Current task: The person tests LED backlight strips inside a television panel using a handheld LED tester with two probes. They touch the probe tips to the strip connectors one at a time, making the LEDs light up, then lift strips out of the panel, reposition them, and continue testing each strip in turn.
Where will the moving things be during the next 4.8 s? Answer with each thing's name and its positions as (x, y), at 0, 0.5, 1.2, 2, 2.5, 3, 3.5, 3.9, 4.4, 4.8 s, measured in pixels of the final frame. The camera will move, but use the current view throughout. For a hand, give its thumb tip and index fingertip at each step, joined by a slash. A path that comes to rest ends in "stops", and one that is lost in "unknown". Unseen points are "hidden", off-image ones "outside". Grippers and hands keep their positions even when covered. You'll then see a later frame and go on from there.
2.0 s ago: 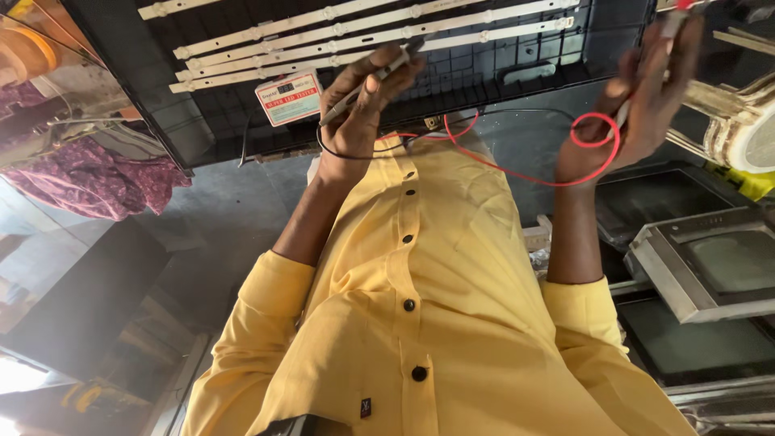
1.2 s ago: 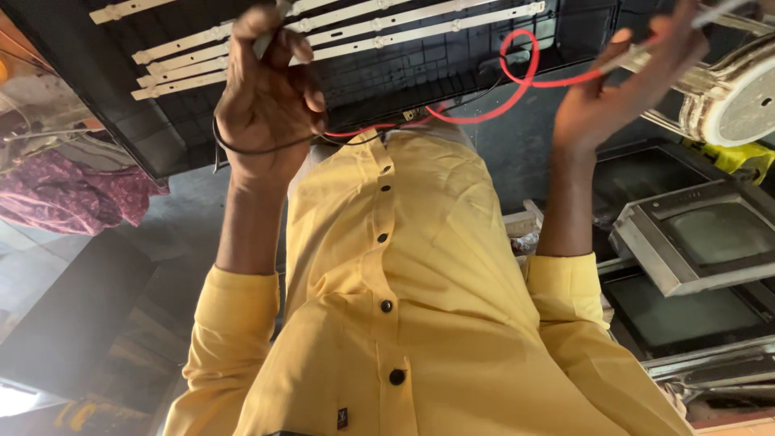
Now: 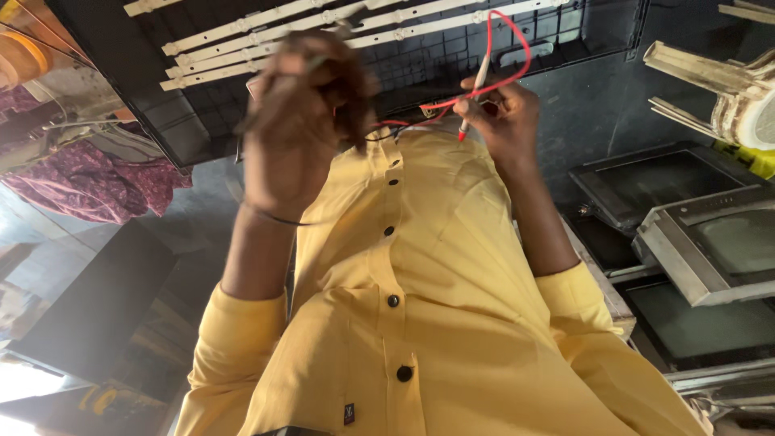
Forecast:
grey test probe with black lead: (317, 51) (411, 100) (335, 81) (390, 113) (387, 80) (374, 24) (433, 8) (453, 15) (468, 12) (470, 13)
grey test probe with red lead: (476, 92) (470, 80) (529, 96) (493, 72) (512, 61) (603, 49) (573, 53) (580, 34) (563, 31) (562, 32)
left hand: (285, 66)/(329, 59) (415, 111)/(431, 93) (402, 154)/(414, 99) (421, 113)/(442, 77) (424, 77)/(441, 51) (406, 15)/outside (465, 2)/outside (484, 9)/outside (494, 4)/outside (496, 2)/outside
right hand: (456, 103)/(464, 84) (496, 107)/(502, 87) (511, 115)/(515, 112) (477, 76)/(472, 40) (490, 55)/(492, 47) (592, 29)/(613, 4) (565, 26)/outside outside (553, 0)/outside (550, 2)/outside

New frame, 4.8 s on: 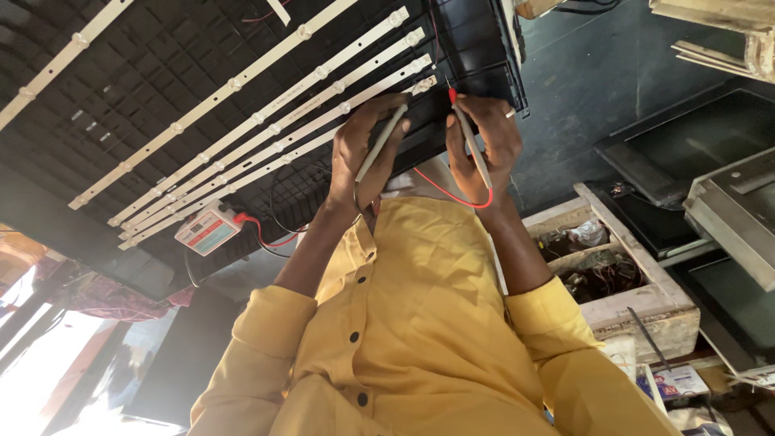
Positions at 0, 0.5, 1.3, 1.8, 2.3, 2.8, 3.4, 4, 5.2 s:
grey test probe with black lead: (381, 142) (396, 140) (408, 131) (409, 129) (424, 108) (397, 117) (197, 225) (183, 218) (399, 112)
grey test probe with red lead: (470, 138) (464, 141) (461, 133) (460, 131) (470, 111) (480, 105) (466, 94) (459, 93) (471, 103)
white LED tester box: (207, 229) (207, 229) (207, 229) (207, 229) (207, 229) (207, 229) (209, 201) (200, 202) (197, 202)
left hand: (403, 125)/(399, 96) (416, 122)/(413, 97) (419, 111)/(421, 86) (419, 111)/(419, 85) (427, 101)/(427, 60) (409, 102)/(408, 61) (233, 214)/(188, 191) (228, 206)/(177, 193) (421, 96)/(415, 61)
right hand: (452, 113)/(458, 99) (446, 117)/(450, 105) (444, 111)/(445, 101) (446, 111)/(445, 102) (450, 91)/(452, 81) (455, 79)/(462, 65) (436, 74)/(445, 57) (426, 75)/(435, 58) (453, 80)/(452, 69)

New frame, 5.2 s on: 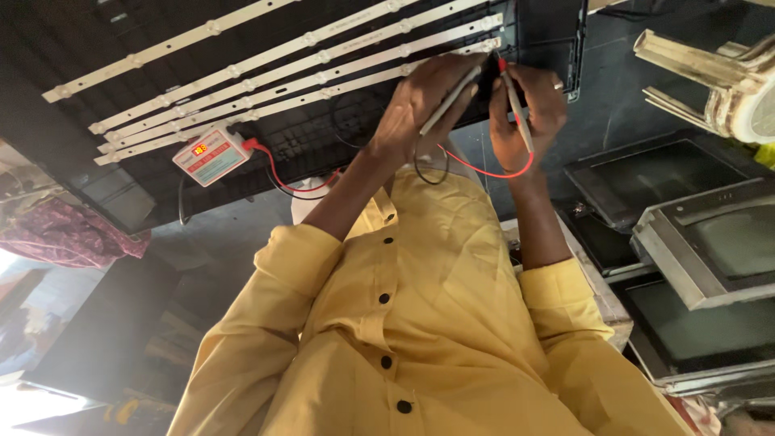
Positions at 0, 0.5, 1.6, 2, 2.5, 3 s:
grey test probe with black lead: (451, 99) (458, 92) (464, 88) (469, 82) stops
left hand: (475, 88)/(481, 53) (479, 79)/(486, 51) (478, 78)/(486, 45) (479, 78)/(488, 43) (487, 74)/(489, 39) (487, 73)/(491, 40)

